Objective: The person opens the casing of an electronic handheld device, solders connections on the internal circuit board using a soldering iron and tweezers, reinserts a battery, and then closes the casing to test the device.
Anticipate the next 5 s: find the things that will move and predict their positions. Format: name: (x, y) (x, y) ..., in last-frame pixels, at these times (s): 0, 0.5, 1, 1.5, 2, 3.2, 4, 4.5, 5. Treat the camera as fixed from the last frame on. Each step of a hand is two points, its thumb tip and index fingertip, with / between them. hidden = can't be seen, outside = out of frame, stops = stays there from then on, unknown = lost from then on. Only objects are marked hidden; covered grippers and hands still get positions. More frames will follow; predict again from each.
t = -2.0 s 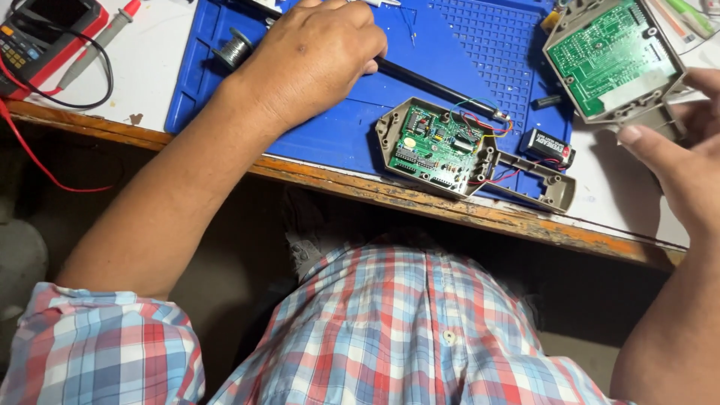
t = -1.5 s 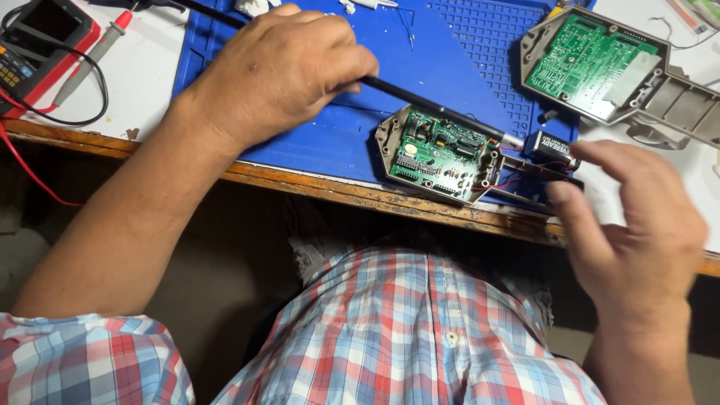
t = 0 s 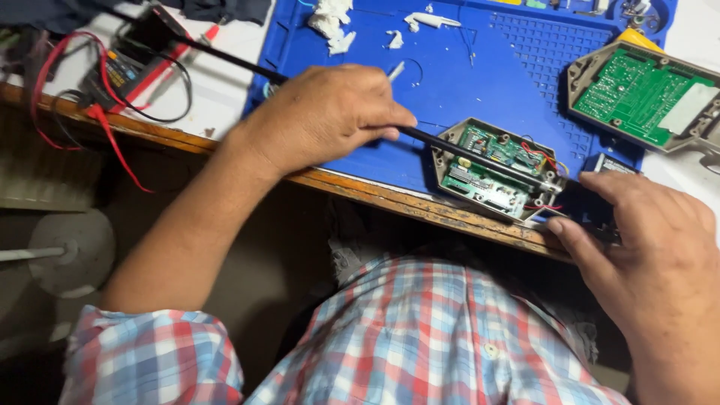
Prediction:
tan casing bottom half with circuit board: (523, 182) (522, 180) (521, 178) (517, 192) (515, 194) (514, 200) (514, 199) (505, 195) (511, 197)
long black probe rod: (332, 101) (306, 100) (318, 89) (324, 90) (318, 92) (322, 91) (321, 85) (314, 88) (320, 91)
left hand: (390, 136)/(410, 124) (415, 141)/(432, 130) (411, 133)/(427, 128) (418, 157)/(430, 129) (415, 150)/(424, 138) (417, 155)/(421, 140) (416, 151)/(419, 143) (422, 149)/(425, 149) (432, 162)/(448, 129)

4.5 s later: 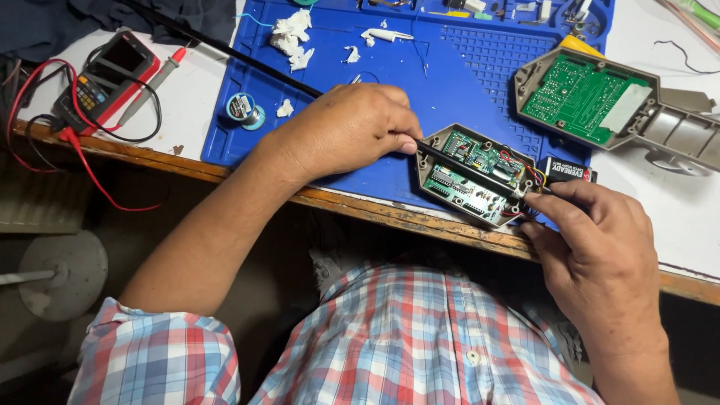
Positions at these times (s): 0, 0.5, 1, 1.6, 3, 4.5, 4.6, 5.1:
tan casing top half with display: (621, 110) (621, 110) (621, 110) (621, 110) (621, 110) (621, 110) (639, 107) outside
tan casing bottom half with circuit board: (497, 187) (502, 188) (512, 201) (517, 213) (514, 213) (519, 208) (517, 209) (508, 199)
left hand: (415, 148)/(418, 148) (425, 159)/(439, 128) (480, 164)/(480, 173) (543, 181)/(530, 183) (536, 177)/(518, 174) (552, 175)/(529, 165) (551, 175)/(530, 166) (550, 145)/(535, 145)
right hand: (525, 225)/(533, 196) (527, 227)/(534, 198) (528, 230)/(561, 192) (533, 231)/(553, 196) (535, 236)/(556, 203) (681, 168)/outside (685, 158)/outside outside

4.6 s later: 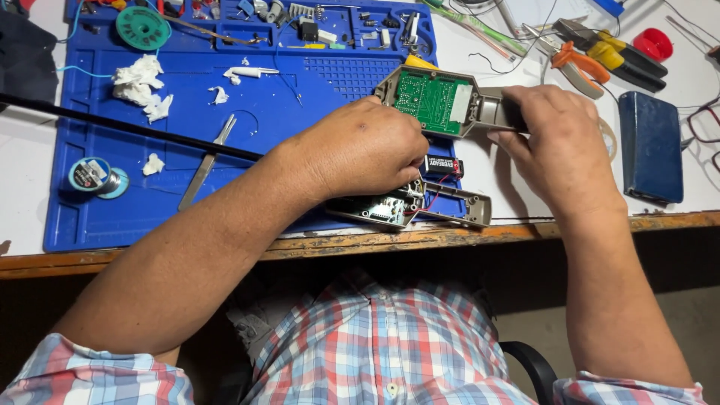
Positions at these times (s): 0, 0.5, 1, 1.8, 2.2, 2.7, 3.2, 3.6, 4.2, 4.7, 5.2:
tan casing top half with display: (457, 106) (509, 83) (374, 84) (339, 98) stops
long black probe rod: (180, 139) (166, 140) (166, 140) (165, 141) (164, 147) (177, 148) (179, 148) (179, 147) (181, 147) stops
thin black screwdriver: hidden (435, 136) (435, 130) (435, 121) (483, 182) (464, 196) (465, 201) (452, 200) (457, 195) (453, 200) (451, 197)
left hand: (416, 170)/(399, 167) (407, 146)/(397, 149) (370, 129)/(375, 81) (403, 167)/(395, 171) (402, 174)/(393, 173) (406, 178)/(397, 175) (402, 176)/(398, 178) (405, 176)/(401, 171) (406, 174)/(400, 166) stops
right hand: (496, 136)/(507, 92) (538, 129)/(557, 92) (390, 116)/(388, 66) (448, 124)/(439, 115) (492, 182)/(519, 172) (466, 197)/(491, 188) (465, 201)/(490, 197) (456, 196)/(468, 196) (467, 188)/(475, 186) (460, 193)/(468, 193) (460, 191)/(466, 190)

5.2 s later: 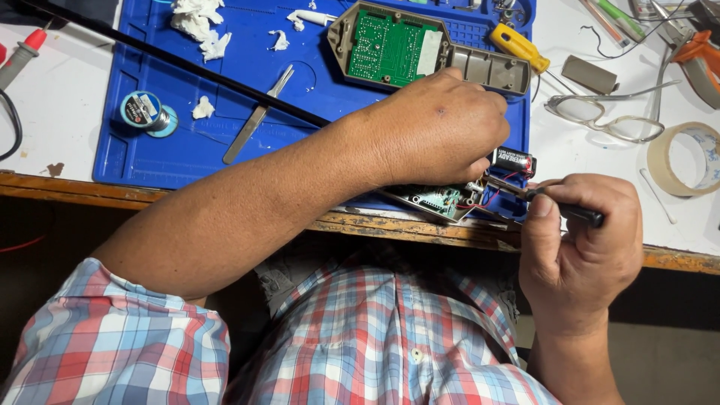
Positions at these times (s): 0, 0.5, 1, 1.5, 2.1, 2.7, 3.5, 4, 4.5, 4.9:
tan casing top half with display: (423, 54) (423, 54) (423, 54) (423, 54) (423, 54) (423, 54) (423, 54) (423, 54) (417, 82) (435, 43)
tan casing bottom half with circuit board: (459, 197) (460, 196) (457, 196) (457, 196) (464, 195) (472, 211) (441, 203) (414, 211) (368, 216) (368, 216)
long black probe rod: (245, 89) (245, 90) (247, 92) (248, 92) (250, 91) (233, 95) (220, 107) (206, 103) (197, 40) (197, 40)
thin black screwdriver: (542, 199) (555, 202) (546, 196) (545, 195) (584, 205) (586, 204) (561, 136) stops
left hand: (480, 162)/(475, 143) (475, 160)/(474, 150) (472, 158)/(474, 148) (476, 156)/(475, 147) (469, 148)/(460, 150) (466, 170)/(454, 186) (414, 176)/(406, 176) (386, 158)/(400, 163) (368, 109)/(371, 98) (338, 39)/outside
right hand: (550, 192)/(557, 192) (561, 196)/(571, 195) (553, 188)/(562, 188) (552, 186)/(560, 186) (590, 199)/(603, 197) (601, 201)/(587, 184) (508, 206)/(501, 185) (437, 194)/(425, 165) (458, 128)/(472, 74) (479, 96)/(507, 38)

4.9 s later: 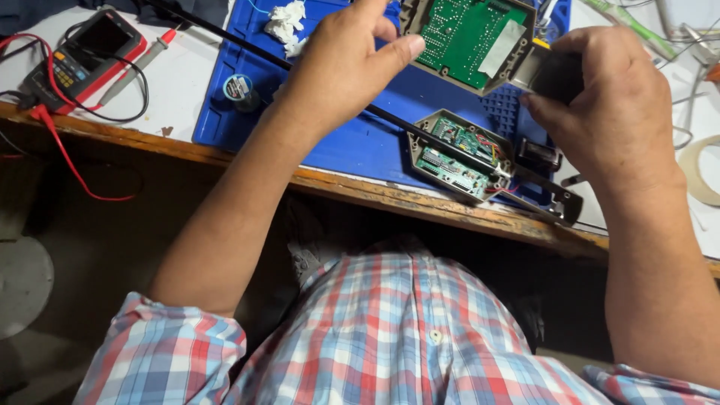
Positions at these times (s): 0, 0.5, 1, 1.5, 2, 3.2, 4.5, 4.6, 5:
tan casing top half with display: (498, 49) (524, 47) (491, 115) (478, 127) (478, 137) (502, 141) (493, 152) (488, 158) (507, 159)
tan casing bottom half with circuit board: (486, 166) (486, 166) (486, 166) (486, 166) (467, 162) (547, 144) (527, 163) (505, 173) (507, 182)
long black probe rod: (315, 79) (315, 79) (315, 79) (315, 79) (315, 79) (315, 79) (316, 49) (312, 46) (320, 17)
left hand: (414, 42)/outside (452, 21)/outside (406, 138)/(452, 60) (406, 142)/(445, 74) (406, 156)/(454, 79) (466, 198)/(509, 104) (458, 179)/(493, 98) (429, 169)/(497, 100) (454, 141)/(532, 97)
right hand: (534, 102)/(566, 49) (544, 107)/(600, 100) (504, 166)/(536, 97) (491, 178)/(525, 113) (488, 191)/(520, 126) (534, 194)/(555, 161) (499, 179)/(513, 133) (492, 188)/(524, 193) (511, 189)/(525, 172)

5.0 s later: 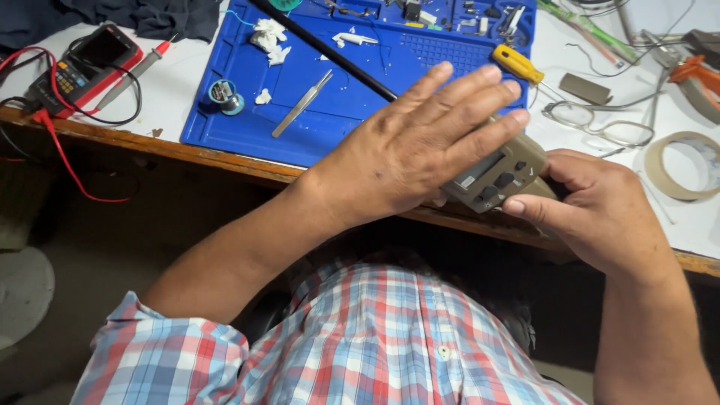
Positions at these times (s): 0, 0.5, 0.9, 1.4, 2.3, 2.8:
tan casing top half with display: (501, 175) (484, 144) (476, 143) stops
tan casing bottom half with circuit board: (495, 194) (485, 164) (477, 164) (471, 163) (462, 168) (465, 167)
long black probe rod: (315, 43) (341, 16) (333, 22) (325, 38) (329, 43) (323, 43)
left hand: (450, 158)/(522, 115) (460, 134)/(452, 102) (457, 124)/(446, 103) (450, 120)/(452, 108) (451, 125)/(455, 117) (454, 126)/(458, 116)
right hand: (508, 206)/(522, 189) (496, 180)/(501, 168) (490, 180)/(488, 165) (489, 181)/(498, 151) (486, 169)/(504, 167) (466, 196)/(538, 127)

